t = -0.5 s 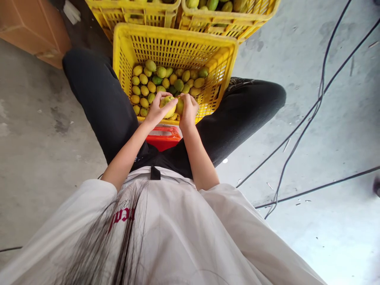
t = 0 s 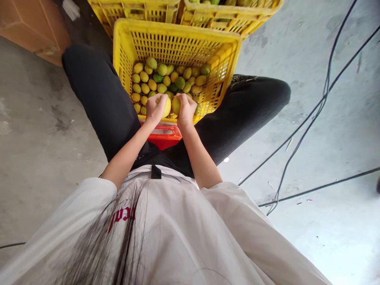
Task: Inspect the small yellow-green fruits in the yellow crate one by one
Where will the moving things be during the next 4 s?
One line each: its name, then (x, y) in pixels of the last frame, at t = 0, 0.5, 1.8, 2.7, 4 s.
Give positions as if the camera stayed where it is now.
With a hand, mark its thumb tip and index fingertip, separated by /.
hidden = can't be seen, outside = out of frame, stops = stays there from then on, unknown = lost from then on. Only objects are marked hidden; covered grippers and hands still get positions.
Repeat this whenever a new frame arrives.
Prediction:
yellow lemon: (165, 105) (162, 96) (162, 94) (160, 90) (163, 94)
yellow-green lemon: (176, 105) (177, 96) hidden (176, 97) (179, 95)
left hand: (166, 93)/(164, 102) (154, 88)/(158, 91) (158, 80)/(165, 79) (156, 81)/(158, 73) (172, 91)/(166, 79)
right hand: (179, 87)/(176, 97) (180, 84)/(180, 90) unknown

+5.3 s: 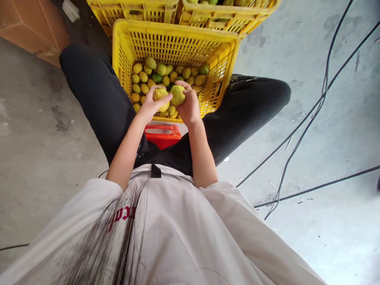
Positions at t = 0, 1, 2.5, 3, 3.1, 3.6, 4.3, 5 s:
left hand: (172, 94)/(164, 90) (156, 87)/(164, 84) (170, 88)/(165, 81) (161, 89)/(161, 81) (165, 82)/(163, 79) (158, 84)/(159, 78) (143, 75)/(159, 73) (156, 73)/(160, 77)

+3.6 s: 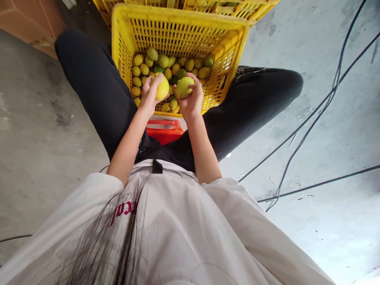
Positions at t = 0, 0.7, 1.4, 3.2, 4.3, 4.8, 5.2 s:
yellow lemon: (160, 86) (161, 85) (161, 85) (167, 83) hidden (163, 81) (162, 86)
yellow-green lemon: (185, 87) (177, 91) (178, 90) (185, 87) (182, 84) (180, 83) (179, 89)
left hand: (159, 76)/(160, 70) (144, 66)/(160, 64) (157, 63)/(162, 68) (165, 79)/(167, 64) unknown
right hand: (182, 81)/(176, 78) (175, 83)/(179, 82) (173, 85)/(179, 80) (183, 79)/(183, 78) (176, 86)/(183, 73) (182, 80)/(183, 70) (175, 83)/(179, 79)

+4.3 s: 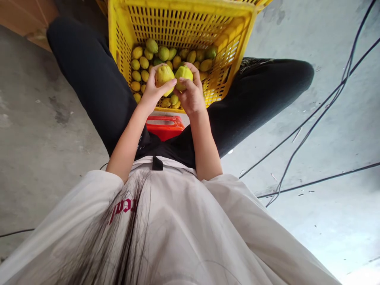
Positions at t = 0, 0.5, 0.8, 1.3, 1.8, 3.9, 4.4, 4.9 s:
right hand: (178, 80)/(185, 65) (183, 72)/(185, 63) (176, 77)/(181, 72) (186, 68)/(185, 67) (183, 73)/(188, 72) (186, 73)/(186, 57) (175, 77)/(180, 69) (180, 76)/(181, 65)

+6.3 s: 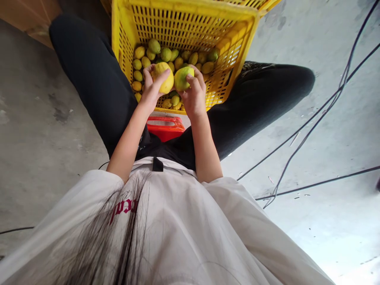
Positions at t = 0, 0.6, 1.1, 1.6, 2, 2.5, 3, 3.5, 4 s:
yellow-green lemon: (183, 78) (188, 79) (186, 74) (187, 79) (191, 75) (188, 78) (184, 77) (186, 81) (185, 74)
left hand: (164, 65)/(161, 55) (167, 68)/(169, 62) (158, 68)/(165, 56) (163, 65)/(166, 57) (162, 63)/(164, 58) (155, 72)/(164, 56) (151, 66)/(162, 65) (161, 66)/(163, 64) (149, 61)/(156, 58)
right hand: (186, 72)/(187, 60) (184, 71)/(188, 55) (190, 69)/(187, 62) (187, 71)/(185, 65) (195, 68)/(192, 63) (185, 70)/(184, 64) (183, 67)/(185, 63) (182, 67)/(187, 68) (190, 63)/(184, 62)

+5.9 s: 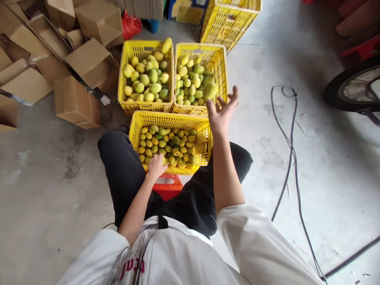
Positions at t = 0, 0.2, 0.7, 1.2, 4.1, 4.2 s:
yellow lemon: (164, 162) (164, 163) (151, 123) hidden hidden hidden
left hand: (165, 164)/(163, 157) (165, 167)/(164, 159) (153, 128)/(153, 117) (139, 142)/(126, 132) (133, 134)/(133, 140) (132, 135)/(133, 140)
right hand: (207, 104)/(225, 87) (220, 115)/(229, 101) (187, 140)/(186, 136) (193, 139)/(193, 134) (208, 140)/(211, 143) (210, 142)/(215, 143)

